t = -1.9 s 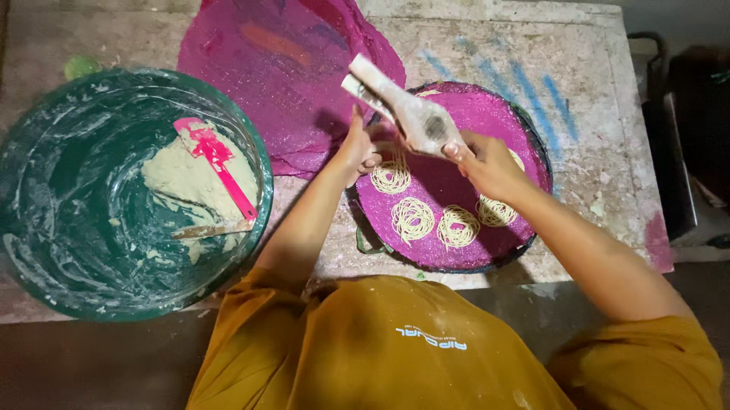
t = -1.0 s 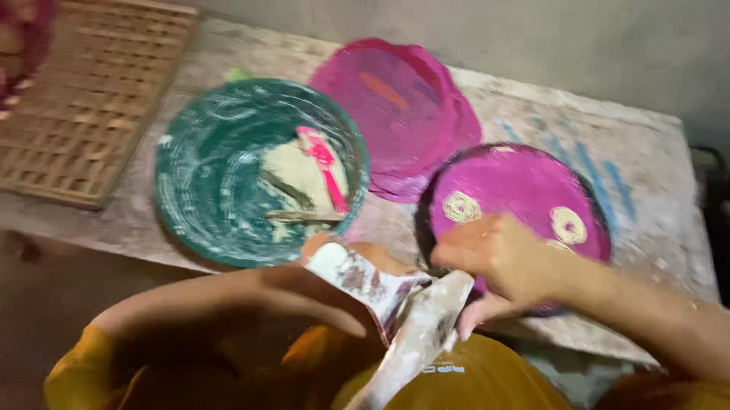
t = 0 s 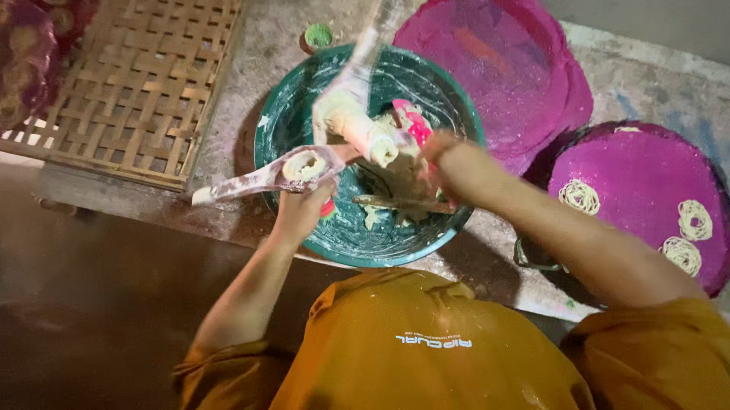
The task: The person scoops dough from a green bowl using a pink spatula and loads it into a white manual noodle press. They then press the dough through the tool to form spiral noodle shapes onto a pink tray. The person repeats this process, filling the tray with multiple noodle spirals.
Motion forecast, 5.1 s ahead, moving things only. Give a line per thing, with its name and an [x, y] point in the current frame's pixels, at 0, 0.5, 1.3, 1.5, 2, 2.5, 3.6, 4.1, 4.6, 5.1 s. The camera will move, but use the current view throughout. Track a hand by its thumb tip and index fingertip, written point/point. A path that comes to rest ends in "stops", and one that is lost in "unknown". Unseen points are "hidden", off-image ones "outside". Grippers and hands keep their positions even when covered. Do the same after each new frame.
white manual noodle press: [325, 150] [311, 160] [340, 159] [388, 173] [365, 142] [369, 122] [372, 159] [342, 126] [408, 144] [608, 302]
flat wooden dough stick: [401, 204] [387, 189] [444, 186] [416, 183] [407, 132] [408, 160] hidden [396, 161] [458, 213] [458, 213]
left hand: [336, 179]/[338, 171] [326, 183]/[312, 161] [352, 162]/[342, 128] [401, 192]/[404, 154] [383, 157]/[372, 118] [379, 142]/[354, 86] [399, 185]/[400, 140] [355, 141]/[320, 94] [395, 197]/[399, 172] [578, 300]/[569, 272]
right hand: [428, 177]/[430, 168] [417, 173]/[411, 158] [481, 191]/[471, 199] [450, 202]/[440, 189] [474, 175]/[460, 150] [429, 186]/[427, 162] [413, 196]/[414, 183] [408, 176]/[397, 154] [505, 173]/[527, 116] [674, 350]/[716, 349]

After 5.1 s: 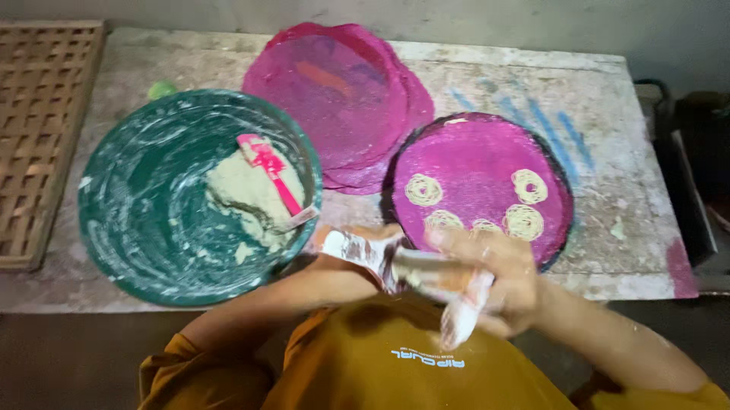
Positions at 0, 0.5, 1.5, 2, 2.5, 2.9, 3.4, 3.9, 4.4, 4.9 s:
white manual noodle press: [416, 271] [499, 219] [494, 212] [496, 187] [482, 181] [478, 183] [480, 171] [510, 199] [515, 199] [517, 197]
left hand: [410, 276]/[405, 254] [461, 245]/[462, 219] [404, 182]/[391, 153] [422, 129]/[442, 110] [409, 125]/[422, 120] [405, 125]/[420, 120] [415, 148]/[437, 173] [434, 146]/[442, 132] [455, 123]/[468, 135] [453, 122]/[464, 135]
right hand: [461, 299]/[456, 287] [549, 275]/[490, 255] [541, 252]/[486, 243] [546, 215]/[508, 244] [522, 214]/[514, 254] [514, 211]/[507, 251] [513, 200]/[498, 217] [552, 229]/[519, 255] [549, 229]/[534, 261] [550, 223]/[542, 263]

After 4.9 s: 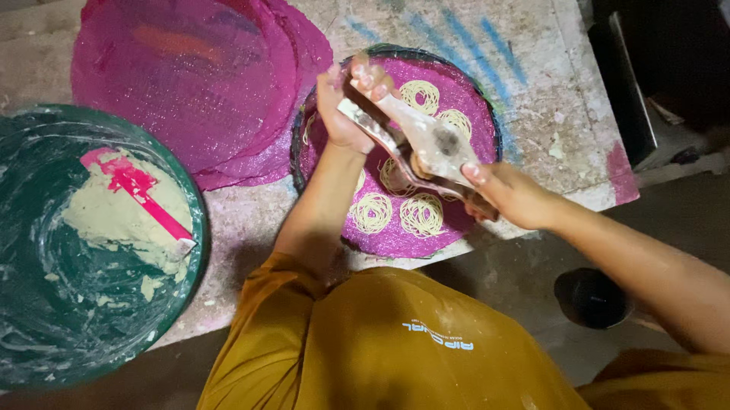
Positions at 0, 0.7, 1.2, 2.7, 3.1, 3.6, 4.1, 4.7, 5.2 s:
white manual noodle press: [431, 143] [445, 120] [433, 136] [426, 59] [431, 55] [355, 96] [360, 89] [374, 55] [358, 55]
left hand: [336, 65]/[354, 80] [384, 117]/[398, 115] [329, 58]/[381, 54] [366, 48]/[385, 77] [352, 82]/[358, 56] [247, 45]/[281, 67] [251, 40]/[282, 60] [311, 54]/[341, 74] [327, 128]/[314, 80]
right hand: [472, 166]/[473, 206] [476, 149]/[478, 169] [480, 145]/[462, 185] [462, 82]/[466, 109] [462, 87]/[459, 118] [390, 103]/[402, 121] [396, 95]/[404, 113] [408, 72]/[417, 90] [402, 107]/[407, 99]

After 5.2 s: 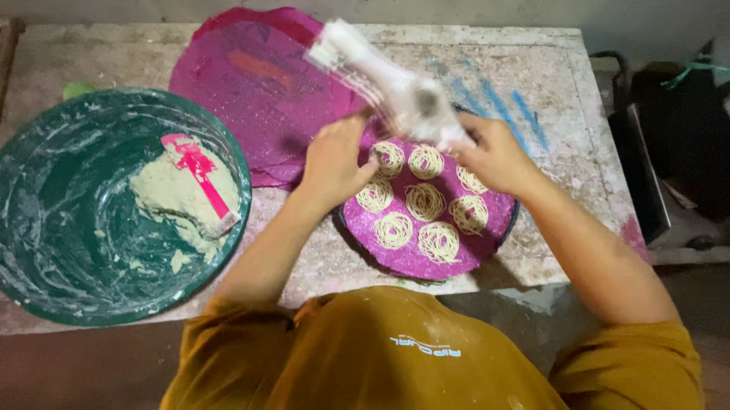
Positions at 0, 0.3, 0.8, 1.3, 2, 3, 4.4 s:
white manual noodle press: [411, 100] [328, 281] [196, 329] [94, 227] [53, 238] [86, 227] [76, 185]
flat wooden dough stick: [226, 223] [226, 223] [226, 223] [226, 223] [183, 212] [181, 195] [159, 195]
left hand: [371, 155]/[370, 114] [342, 325]/[383, 294] [64, 360]/[114, 332] [135, 272]/[151, 271] [88, 246]/[58, 232] [122, 230]/[82, 185] [102, 189]/[21, 140]
right hand: [441, 146]/[445, 141] [397, 291]/[398, 212] [265, 330]/[291, 303] [140, 151]/[111, 136] [199, 188]/[187, 177] [194, 191]/[197, 188] [173, 195]/[167, 180]

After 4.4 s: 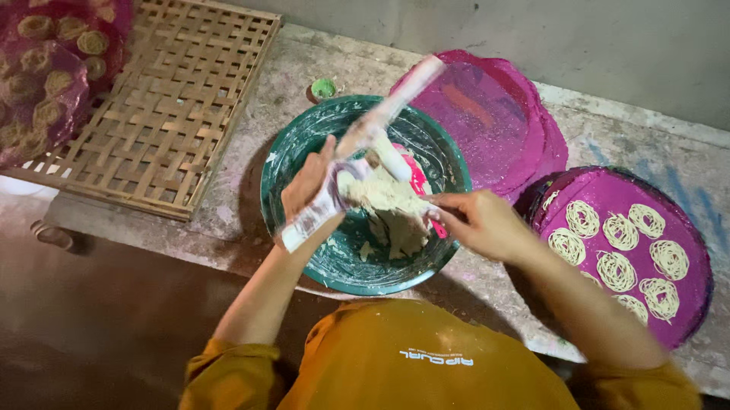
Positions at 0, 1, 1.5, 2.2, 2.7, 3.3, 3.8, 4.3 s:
white manual noodle press: [344, 177] [353, 191] [328, 165] [369, 167] [582, 313] [699, 296] outside [652, 265]
flat wooden dough stick: [411, 205] [385, 208] [382, 209] [428, 243] stops
round pink mesh liner: [622, 253] [622, 253] [622, 253] [622, 253] [622, 253] [622, 253] [602, 269] [641, 258]
black perforated round tray: [616, 253] [616, 253] [616, 253] [616, 253] [616, 253] [616, 253] [587, 266] [608, 261]
left hand: [356, 185]/[330, 134] [361, 202]/[357, 176] [353, 175]/[341, 146] [375, 210]/[379, 176] [541, 331]/[544, 302] [651, 309]/[674, 296] [551, 186]/[561, 176] [516, 276]/[489, 240]
right hand: [432, 210]/[420, 194] [431, 228]/[420, 217] [422, 231]/[407, 205] [461, 214]/[455, 182] [689, 381]/outside outside/[657, 326] outside/[697, 323] [684, 324]/[635, 287]

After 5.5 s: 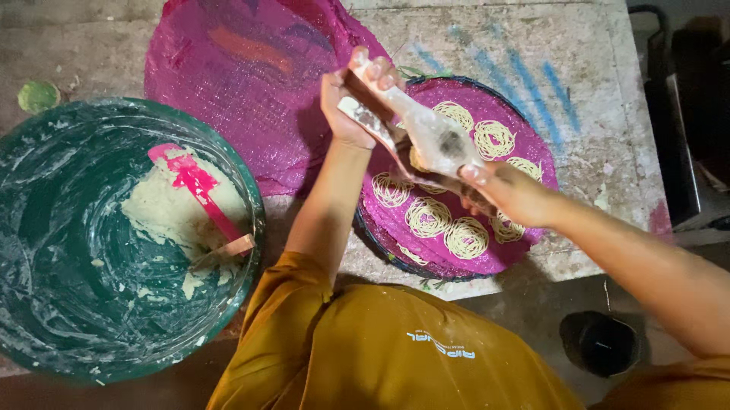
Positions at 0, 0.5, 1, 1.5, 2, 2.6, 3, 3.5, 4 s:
white manual noodle press: [431, 141] [436, 139] [456, 122] [599, 199] [579, 248] stops
round pink mesh liner: [456, 182] [456, 182] [456, 182] [456, 182] [465, 189] [463, 189] [454, 188] [595, 96] [623, 84]
black perforated round tray: [451, 182] [451, 182] [451, 182] [451, 182] [451, 182] [448, 188] [456, 198] [582, 136] [597, 133]
left hand: [343, 71]/[356, 71] [341, 63]/[365, 49] [369, 135]/[368, 120] [344, 180]/[348, 163] [379, 132]/[365, 119] [385, 119]/[376, 117] [376, 87]/[363, 92] [369, 133]/[363, 120] [420, 187]/[413, 166]
right hand: [468, 170]/[463, 199] [471, 164]/[463, 187] [478, 155]/[467, 169] [574, 224]/[594, 222] [547, 262]/[589, 258] [491, 264]/[496, 237] [487, 268]/[492, 237] [579, 150]/[592, 137] [583, 161]/[608, 148]

